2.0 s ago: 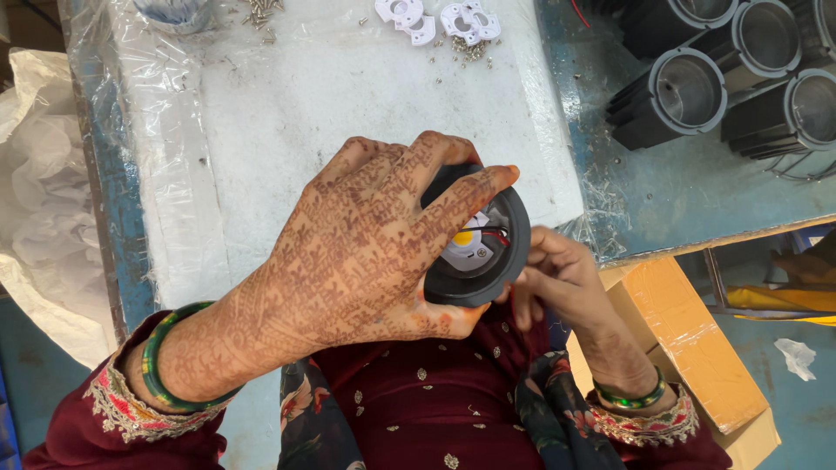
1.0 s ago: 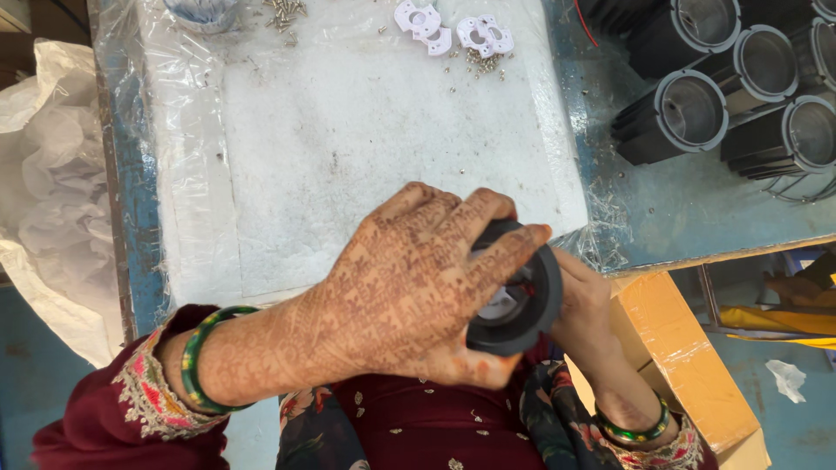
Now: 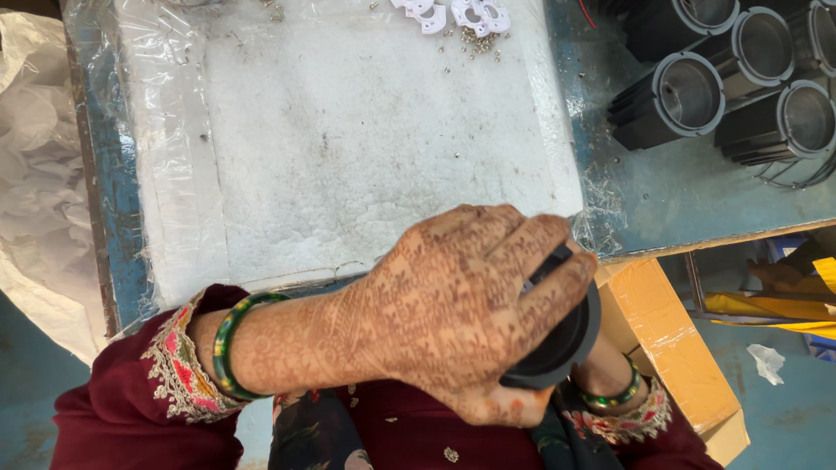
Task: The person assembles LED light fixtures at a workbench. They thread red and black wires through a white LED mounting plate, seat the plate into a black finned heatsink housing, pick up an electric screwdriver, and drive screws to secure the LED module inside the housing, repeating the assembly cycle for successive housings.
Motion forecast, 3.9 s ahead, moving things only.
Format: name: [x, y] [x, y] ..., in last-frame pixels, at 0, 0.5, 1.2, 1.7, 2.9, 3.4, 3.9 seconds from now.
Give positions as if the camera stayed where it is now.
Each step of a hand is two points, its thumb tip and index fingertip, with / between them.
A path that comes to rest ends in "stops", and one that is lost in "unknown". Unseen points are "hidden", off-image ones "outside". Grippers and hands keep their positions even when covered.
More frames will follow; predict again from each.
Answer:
black finned housing with wired LED: [542, 317] [497, 236] [483, 215] [472, 207] [471, 237] [465, 231] [452, 225]
left hand: [530, 387]/[586, 261] [498, 301]/[535, 193] [485, 219]/[503, 161] [480, 195]/[490, 164] [474, 216]/[495, 178] [442, 224]/[457, 199] [418, 226]/[428, 203]
right hand: [535, 264]/[513, 243] [521, 289]/[519, 279] [509, 286]/[507, 281] [514, 281]/[513, 281] [522, 302]/[552, 220] [446, 279]/[478, 187] [440, 267]/[476, 184]

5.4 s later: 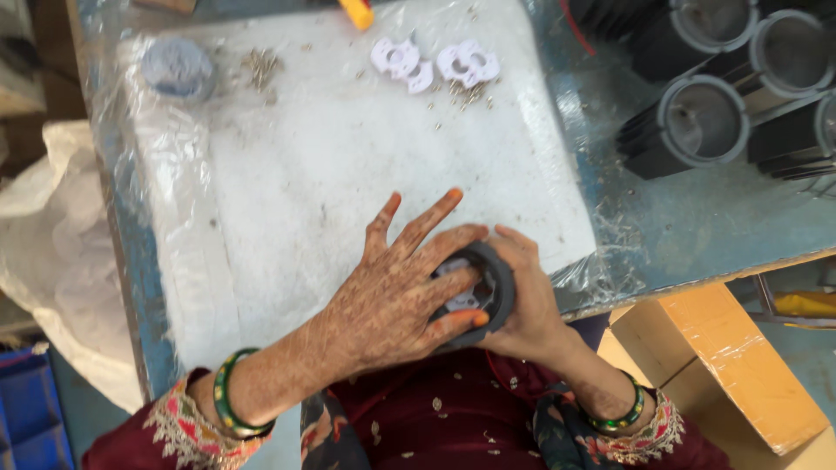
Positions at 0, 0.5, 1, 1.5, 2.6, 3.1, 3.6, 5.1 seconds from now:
black finned housing with wired LED: [466, 292] [451, 294] [527, 152] hidden outside stops
empty black finned housing: [606, 13] [606, 13] [606, 13] [606, 13] outside [492, 205] [435, 210] [444, 201]
left hand: [478, 327]/[469, 288] [459, 365]/[466, 285] [519, 207]/[535, 146] unknown
right hand: [451, 326]/[487, 245] [440, 333]/[470, 244] [572, 249]/[578, 167] [532, 216]/[544, 180] [515, 207]/[520, 187] [539, 207]/[551, 181] [547, 210]/[551, 195] outside

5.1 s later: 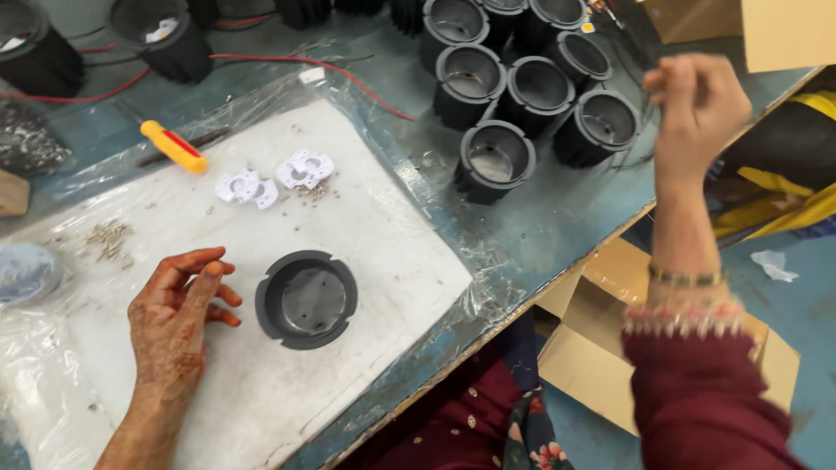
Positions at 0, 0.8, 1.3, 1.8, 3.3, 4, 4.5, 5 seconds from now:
LED chip with red and black wires: hidden hidden [508, 195] [390, 268] [386, 323] [348, 296] [349, 298] [356, 296]
white LED mounting plate: [236, 187] [236, 187] [236, 187] [236, 187] [243, 184] [316, 315] [323, 314] [326, 312]
left hand: [217, 269]/[219, 255] [233, 268]/[232, 256] [256, 276]/[257, 254] [319, 302]/[317, 261] [274, 192]/[266, 173] [328, 305]/[331, 280] [330, 297]/[335, 282] [334, 314]/[332, 286]
right hand: [673, 64]/[660, 71] outside [538, 183]/[532, 172] [316, 453]/[287, 432] [400, 320]/[399, 310] [370, 292]/[386, 279] [373, 298]/[392, 283] [372, 294]/[372, 269]

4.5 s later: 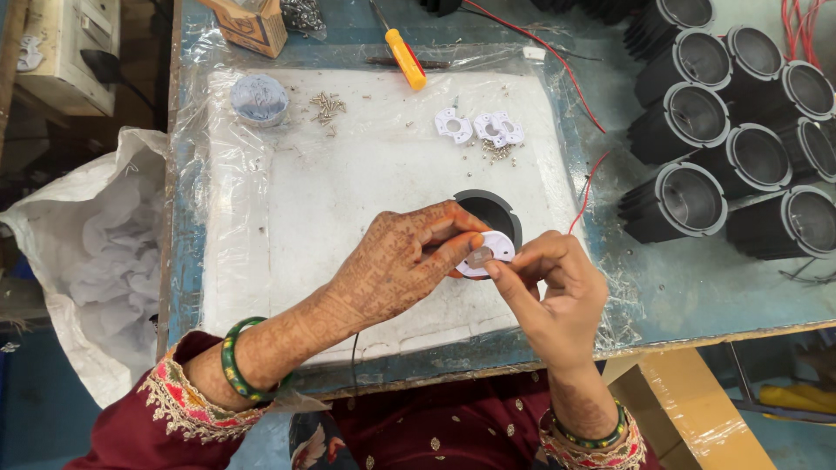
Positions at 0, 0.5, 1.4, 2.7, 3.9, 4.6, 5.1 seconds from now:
LED chip with red and black wires: [479, 256] [488, 257] [421, 194] [437, 209] stops
white LED mounting plate: [483, 253] [490, 253] [411, 195] [422, 207] stops
small flat paste spatula: hidden hidden hidden [288, 115] [311, 84] [308, 76] [310, 83]
left hand: [472, 245]/[477, 236] [472, 260]/[481, 237] [411, 193]/[412, 186] [426, 207]/[425, 201] stops
right hand: [495, 268]/[522, 263] [496, 264]/[506, 242] [355, 129]/[342, 91] [297, 104]/[296, 102] [328, 70]/[322, 72] [327, 62]/[323, 57] [332, 71]/[321, 67]

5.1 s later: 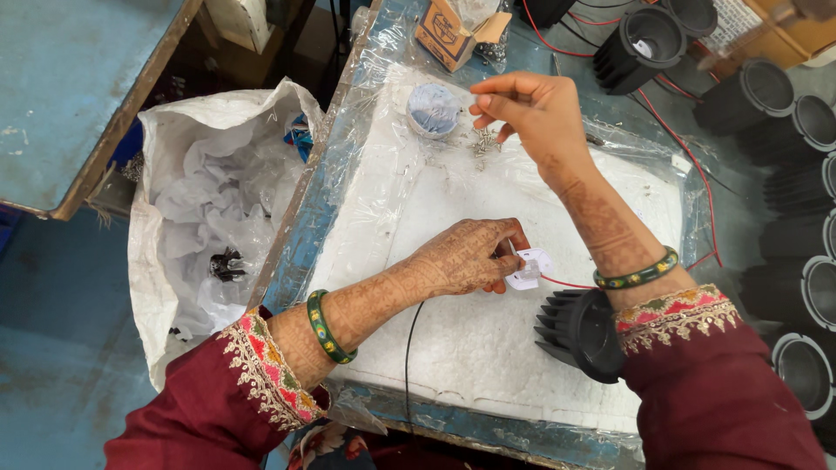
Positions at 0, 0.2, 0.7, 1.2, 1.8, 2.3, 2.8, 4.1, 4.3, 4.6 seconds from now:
LED chip with red and black wires: [528, 269] [528, 270] [528, 269] [528, 266] [517, 226] [515, 230] stops
white LED mounting plate: [528, 269] [528, 270] [528, 269] [528, 266] [516, 228] [514, 230] [515, 232] stops
small flat paste spatula: [458, 102] [461, 118] [450, 139] [466, 88] [550, 157] [537, 228] [538, 226] [547, 232] [550, 238] [539, 241]
left hand: [518, 265]/[517, 256] [519, 265]/[517, 257] [518, 266]/[517, 257] [518, 262]/[519, 254] [506, 222]/[508, 216] stops
right hand: [485, 100]/[476, 92] [489, 110]/[480, 105] [479, 124]/[467, 123] [491, 97]/[485, 83] [585, 155]/[577, 149] [563, 229]/[557, 221] [566, 225]/[563, 212] [575, 240]/[575, 230] [578, 249]/[582, 238] [566, 252]/[565, 245]

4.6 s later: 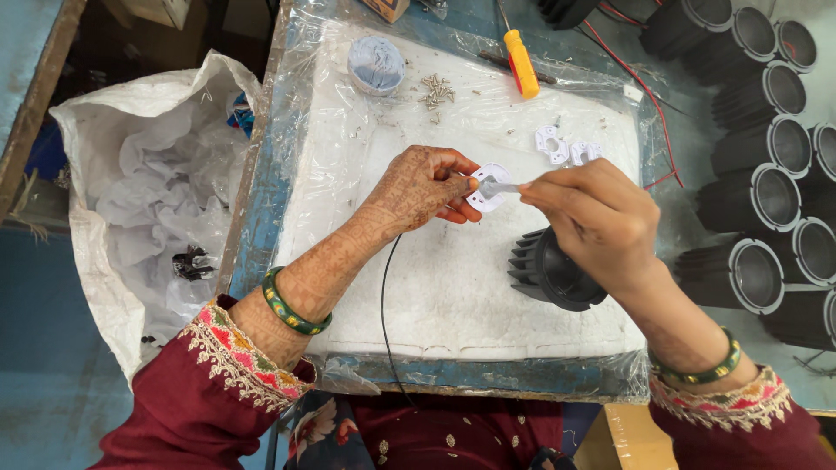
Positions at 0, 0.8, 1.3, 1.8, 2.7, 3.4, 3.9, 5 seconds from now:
LED chip with red and black wires: [487, 187] [490, 189] [493, 189] [496, 189] [502, 205] [523, 203] [554, 226] [537, 266]
white LED mounting plate: [487, 188] [489, 189] [492, 189] [495, 189] [502, 205] [523, 203] [554, 224] [539, 268]
small flat paste spatula: [504, 188] [503, 187] [513, 191] [519, 185] [405, 79] hidden hidden hidden
left hand: [473, 182]/[479, 177] [472, 183]/[479, 178] [477, 183]/[484, 179] [480, 184]/[487, 177] [490, 199]/[494, 193] [501, 197]/[511, 187] [532, 228]/[550, 202] [498, 267]/[500, 266]
right hand: [532, 195]/[529, 188] [533, 193]/[526, 190] [542, 197]/[543, 195] [544, 191]/[548, 186] [423, 64]/[425, 62] [552, 219]/[546, 191] [576, 236]/[574, 225] [572, 268]/[561, 267]

